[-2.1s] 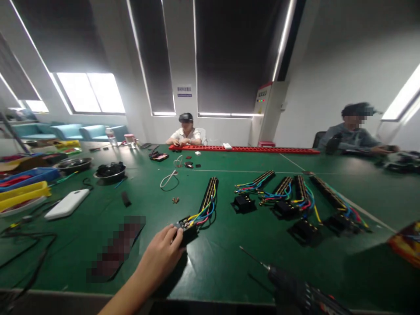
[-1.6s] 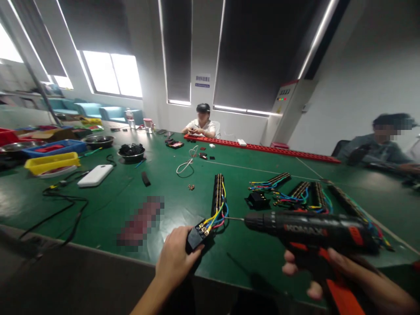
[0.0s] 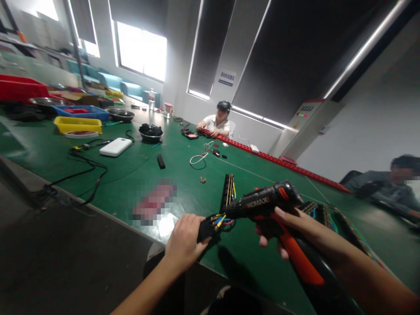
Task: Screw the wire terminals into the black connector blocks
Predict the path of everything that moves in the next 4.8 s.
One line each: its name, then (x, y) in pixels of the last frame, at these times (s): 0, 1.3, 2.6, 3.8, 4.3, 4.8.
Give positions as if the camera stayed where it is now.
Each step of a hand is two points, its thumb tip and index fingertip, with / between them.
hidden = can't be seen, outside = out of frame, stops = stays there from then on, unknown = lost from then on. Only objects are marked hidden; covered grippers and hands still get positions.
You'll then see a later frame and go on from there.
black and orange cordless drill: (266, 201) (234, 176) (239, 179) (251, 186) (250, 185) (246, 182)
left hand: (206, 236)/(206, 222) (207, 239)/(203, 219) (199, 238)/(195, 227) stops
right hand: (271, 208)/(256, 212) (242, 199)/(241, 196) (247, 203)/(245, 199) (267, 211)/(262, 208) (263, 210)/(257, 206) (257, 212)/(251, 206)

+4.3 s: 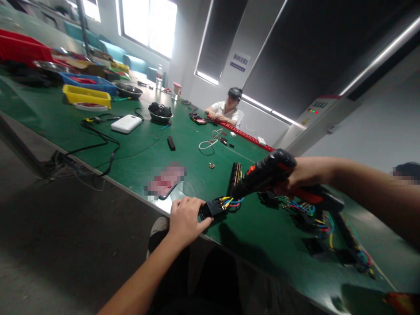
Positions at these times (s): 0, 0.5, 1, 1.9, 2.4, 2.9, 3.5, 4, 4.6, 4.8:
black and orange cordless drill: (269, 171) (264, 169) (270, 172) (275, 176) (271, 176) (274, 175) (297, 186) (295, 194) (297, 201) (299, 200)
left hand: (209, 216)/(205, 207) (209, 217)/(205, 207) (209, 217)/(205, 207) (209, 216)/(205, 207) (209, 216)/(205, 207) (209, 216)/(205, 207) (208, 216)/(203, 207) (207, 219)/(201, 208) (231, 197)/(220, 199) (231, 198)/(222, 200)
right hand: (281, 195)/(273, 192) (276, 197)/(267, 192) (280, 198)/(273, 192) (290, 203)/(287, 198) (284, 205)/(279, 200) (285, 202)/(280, 198) (306, 208)/(297, 204) (296, 201)/(279, 196) (302, 208)/(281, 200) (303, 208)/(282, 201)

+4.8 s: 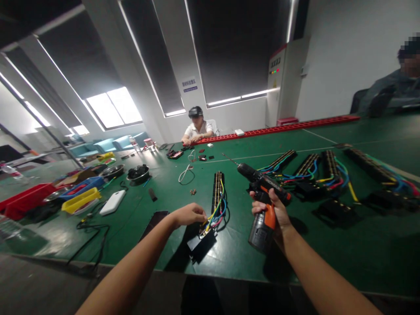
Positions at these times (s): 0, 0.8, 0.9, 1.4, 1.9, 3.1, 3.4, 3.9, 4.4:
black and orange cordless drill: (265, 184) (262, 185) (262, 185) (260, 186) (258, 187) stops
right hand: (271, 190)/(254, 193) (266, 192)/(251, 194) (265, 192)/(251, 195) (263, 192)/(250, 195) (261, 193)/(248, 197) stops

